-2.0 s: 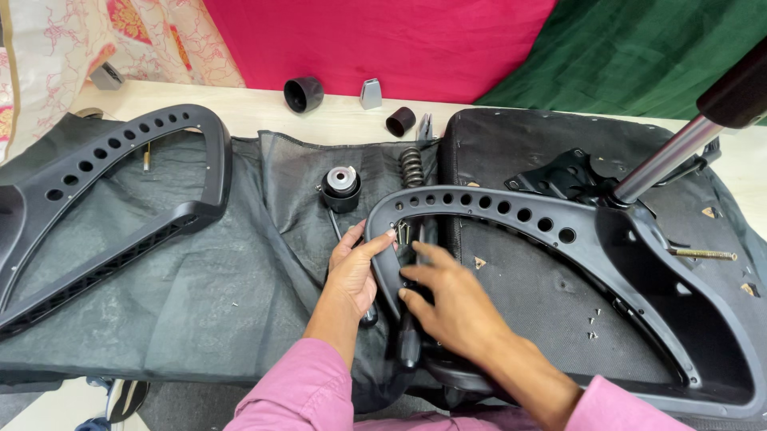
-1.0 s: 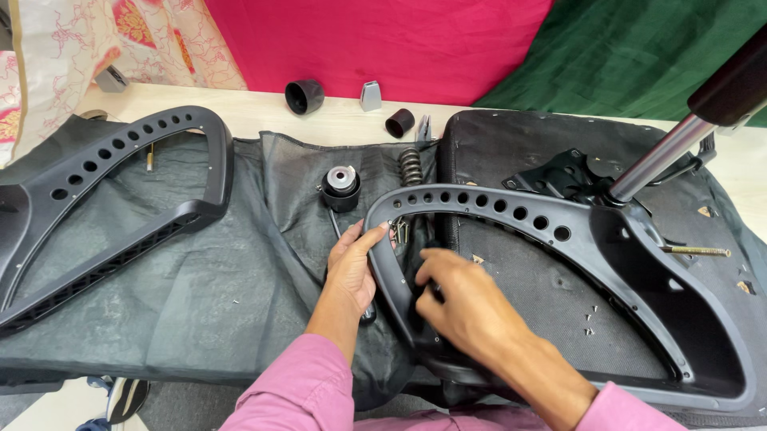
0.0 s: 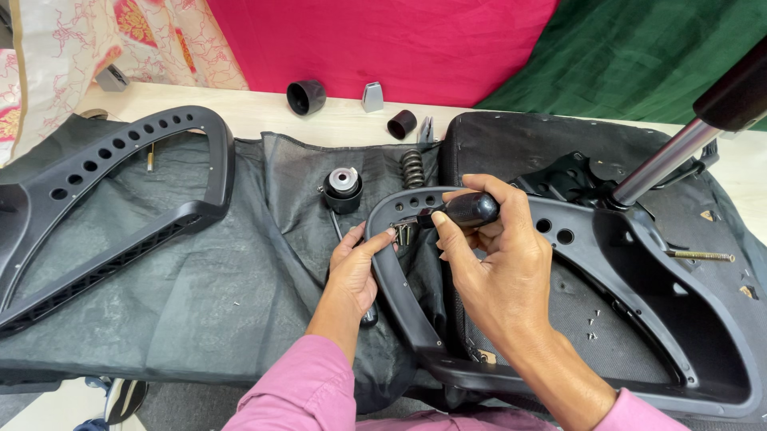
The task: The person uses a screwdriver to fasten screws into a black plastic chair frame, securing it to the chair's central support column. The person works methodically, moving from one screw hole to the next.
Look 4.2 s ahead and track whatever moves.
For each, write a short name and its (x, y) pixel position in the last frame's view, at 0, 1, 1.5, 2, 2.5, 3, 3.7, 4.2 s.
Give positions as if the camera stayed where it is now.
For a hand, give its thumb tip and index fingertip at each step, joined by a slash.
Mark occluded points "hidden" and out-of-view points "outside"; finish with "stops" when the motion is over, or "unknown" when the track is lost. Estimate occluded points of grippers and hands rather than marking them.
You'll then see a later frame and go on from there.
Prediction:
black-handled screwdriver: (448, 213) (443, 216) (423, 216) (444, 214) (446, 211) (444, 214) (442, 202) (437, 214)
right hand: (441, 218)/(470, 181) (432, 223)/(462, 181) (411, 233)/(428, 176) (431, 218)/(457, 166) (442, 212)/(469, 167) (441, 214)/(467, 168) (444, 213)/(458, 164) (425, 227)/(447, 176)

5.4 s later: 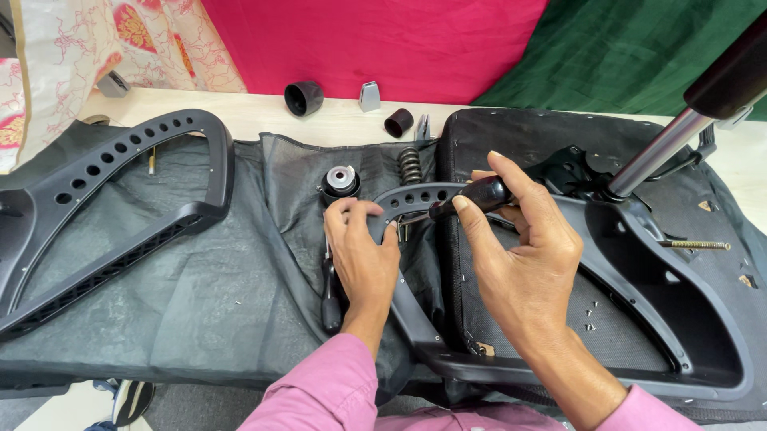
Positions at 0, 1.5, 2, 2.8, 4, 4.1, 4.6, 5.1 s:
black-handled screwdriver: (458, 202) (515, 208) (706, 234) (604, 290) (473, 264) (468, 267) (481, 260) (450, 272)
black plastic armrest frame with holes: (580, 236) (559, 235) (559, 235) (559, 235) (585, 234) stops
small silver screw: (394, 223) (458, 224) (586, 313) hidden hidden hidden hidden hidden
left hand: (395, 226)/(378, 212) (456, 227)/(449, 225) (575, 313)/(581, 290) (375, 269)/(355, 265) (420, 294)/(411, 275) stops
right hand: (463, 203)/(493, 155) (519, 203)/(560, 158) (732, 225)/outside (613, 287)/(645, 223) (478, 256)/(500, 210) (473, 259)/(494, 212) (484, 247)/(514, 207) (439, 263)/(459, 228)

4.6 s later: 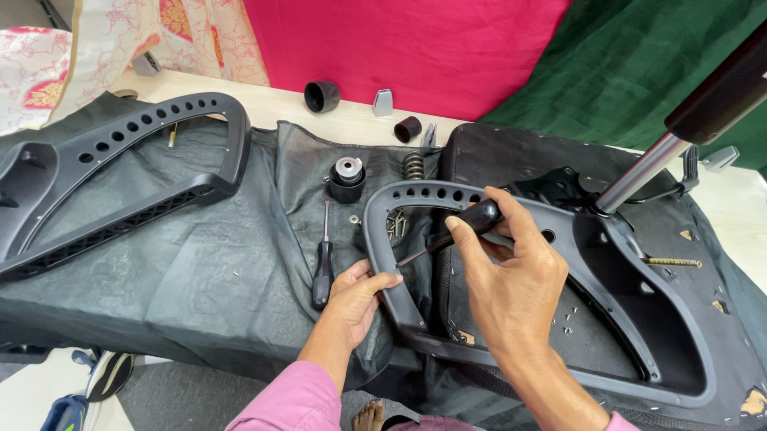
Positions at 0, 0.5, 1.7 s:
black-handled screwdriver: (452, 235) (422, 238) (396, 243)
right hand: (456, 222)/(486, 190) (412, 229)/(434, 199) (387, 264)/(374, 225)

